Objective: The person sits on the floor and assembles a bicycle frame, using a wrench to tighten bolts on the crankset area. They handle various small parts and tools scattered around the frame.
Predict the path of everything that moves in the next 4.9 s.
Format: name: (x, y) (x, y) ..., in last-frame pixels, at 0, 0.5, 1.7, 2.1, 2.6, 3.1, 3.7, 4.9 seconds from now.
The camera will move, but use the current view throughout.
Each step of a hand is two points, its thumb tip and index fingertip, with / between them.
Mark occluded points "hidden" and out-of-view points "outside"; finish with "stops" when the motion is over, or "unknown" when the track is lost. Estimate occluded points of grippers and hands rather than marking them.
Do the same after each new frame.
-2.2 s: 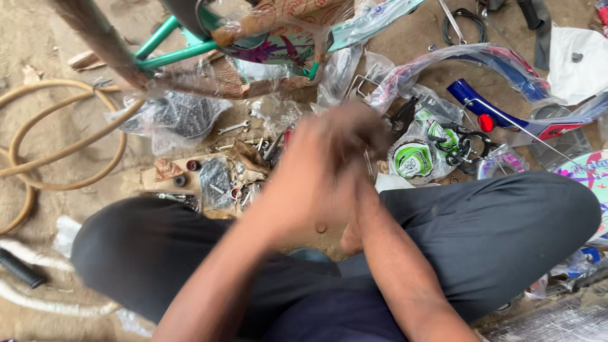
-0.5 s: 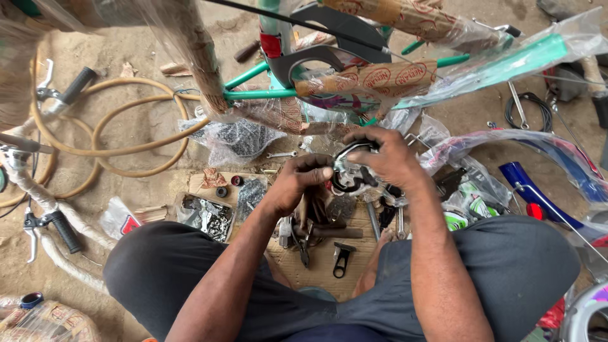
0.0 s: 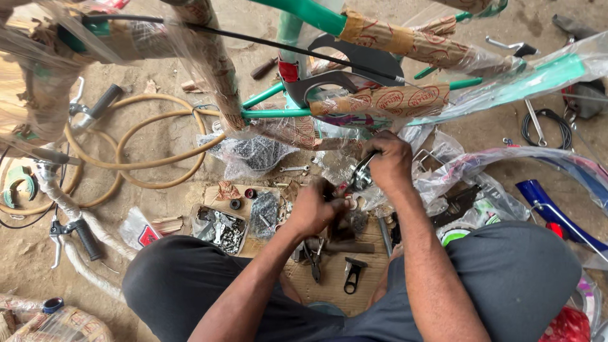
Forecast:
black and silver brake caliper: (361, 173) (373, 172) (317, 184) (317, 195) (321, 185) (319, 185) (321, 190) (313, 187)
left hand: (344, 201)/(329, 195) (335, 201)/(326, 207) (315, 160)/(330, 167) (314, 162)/(330, 173) (326, 174)/(325, 184) (315, 162)/(327, 174) (317, 163)/(321, 167) (308, 159)/(321, 164)
right hand: (375, 150)/(366, 154) (395, 154)/(387, 155) (330, 170)/(327, 181) (325, 182)/(327, 182) (331, 203)/(329, 203) (331, 183)/(325, 181) (327, 179)/(322, 185) (319, 188)/(320, 179)

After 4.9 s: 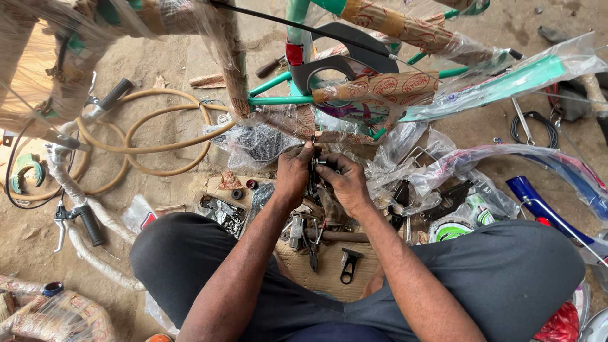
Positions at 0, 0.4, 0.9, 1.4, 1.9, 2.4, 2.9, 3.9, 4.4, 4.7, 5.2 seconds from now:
black and silver brake caliper: (313, 169) (305, 157) (307, 146) (307, 130) (316, 114) (309, 115) stops
left hand: (309, 142)/(321, 149) (285, 137)/(303, 136) (282, 148)/(304, 152) (307, 133)/(312, 132) (303, 95)/(310, 94) (301, 99)/(302, 86) (301, 93)/(303, 80) (297, 93)/(301, 87) (303, 91)/(308, 80) (305, 96)/(308, 86) (302, 94)/(307, 86)
right hand: (319, 170)/(319, 162) (337, 162)/(324, 180) (317, 129)/(316, 133) (319, 124)/(317, 123) (322, 110)/(323, 107) (316, 112)/(321, 107) (321, 201)/(316, 198) (318, 196)/(315, 191) (319, 199)/(317, 196) (319, 200)/(315, 196) (315, 204)/(311, 201)

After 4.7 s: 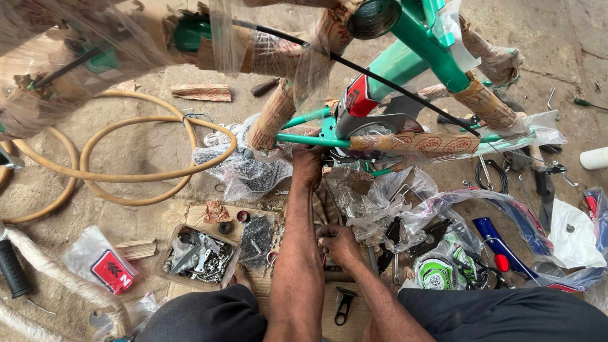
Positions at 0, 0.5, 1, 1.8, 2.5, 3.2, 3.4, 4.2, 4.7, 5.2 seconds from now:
black and silver brake caliper: (329, 158) (328, 158) (326, 159) (333, 158) (334, 156) (333, 156) (332, 156) (339, 156) stops
left hand: (331, 137)/(332, 126) (326, 134)/(330, 126) (322, 130)/(330, 133) (321, 129)/(332, 133) (319, 123)/(326, 132) (325, 129)/(334, 131) (326, 129)/(335, 130) (326, 131)/(336, 133) (320, 135)/(332, 136) (315, 137)/(330, 137)
right hand: (321, 241)/(317, 236) (319, 246)/(313, 241) (319, 244)/(314, 240) (324, 240)/(318, 235) (332, 229)/(328, 225) (320, 225)/(320, 223) (320, 226)/(319, 224) (368, 189)/(366, 194) (371, 158)/(370, 161) (370, 156)/(365, 164)

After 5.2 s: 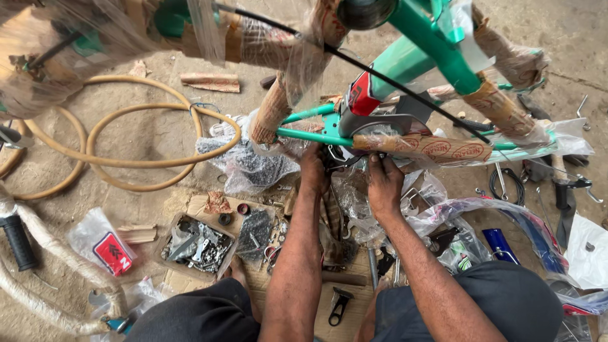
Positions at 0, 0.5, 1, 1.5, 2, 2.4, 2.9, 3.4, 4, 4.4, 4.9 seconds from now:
left hand: (318, 133)/(333, 134) (327, 140)/(337, 149) (333, 134)/(339, 139) (331, 130)/(342, 144) (333, 140)/(341, 135) (332, 137)/(336, 128) (333, 136)/(337, 130) (334, 141)/(336, 151) (325, 137)/(329, 124) (325, 132)/(330, 134) (326, 129)/(330, 137)
right hand: (373, 157)/(368, 164) (366, 154)/(363, 155) (371, 160)/(369, 167) (376, 157)/(370, 167) (368, 157)/(362, 161) (373, 152)/(365, 155) (368, 166)/(365, 163) (349, 230)/(349, 228) (367, 168)/(366, 165) (369, 164)/(369, 160) (376, 148)/(380, 134)

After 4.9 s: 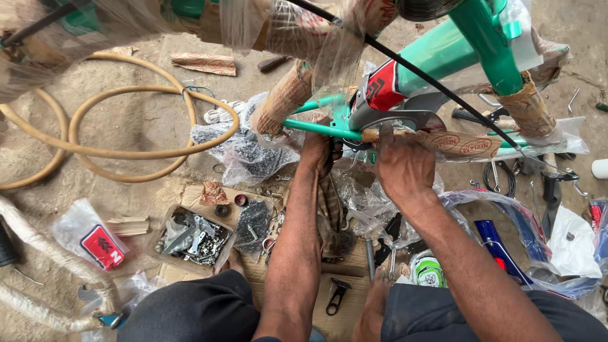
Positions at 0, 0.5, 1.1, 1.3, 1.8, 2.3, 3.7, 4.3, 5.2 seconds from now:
dirty brown rag: (332, 219) (332, 219) (332, 219) (332, 219) (332, 219) (332, 219) (332, 219) (321, 210) (324, 211)
left hand: (329, 118)/(333, 127) (332, 110)/(343, 122) (328, 123)/(338, 130) (322, 127)/(337, 131) (327, 126)/(333, 132) (327, 116)/(331, 120) (342, 124)/(335, 128) (341, 127)/(333, 135) (331, 134)/(329, 139)
right hand: (383, 140)/(388, 125) (386, 139)/(387, 133) (342, 190)/(342, 186) (347, 203)/(346, 199) (340, 204)/(340, 201) (335, 209)/(336, 203) (384, 152)/(370, 157) (321, 212)/(320, 211) (266, 238)/(273, 217)

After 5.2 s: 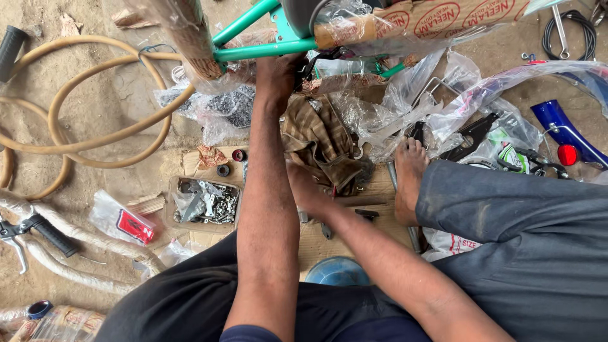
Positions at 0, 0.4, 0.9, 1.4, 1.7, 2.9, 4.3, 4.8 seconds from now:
dirty brown rag: (321, 141) (358, 128) (401, 96) (387, 94) stops
red-handled screwdriver: hidden (340, 152) (372, 91) (367, 94) (367, 94) (367, 94) hidden hidden
small steel wrench: hidden hidden hidden hidden hidden (361, 135) (355, 83) (358, 72)
left hand: (302, 46)/(302, 54) (300, 45)/(299, 50) (304, 40)/(303, 47) (304, 41)/(302, 40) (305, 41)/(303, 44) (306, 38)/(304, 51) (309, 34)/(306, 38) (308, 27)/(312, 31)
right hand: (264, 184)/(267, 161) (389, 109)/(385, 106) (403, 89)/(423, 72) (334, 195)/(342, 196) (322, 205)/(321, 200) (356, 142)/(354, 136) (353, 87)/(354, 80) (351, 88)/(349, 88)

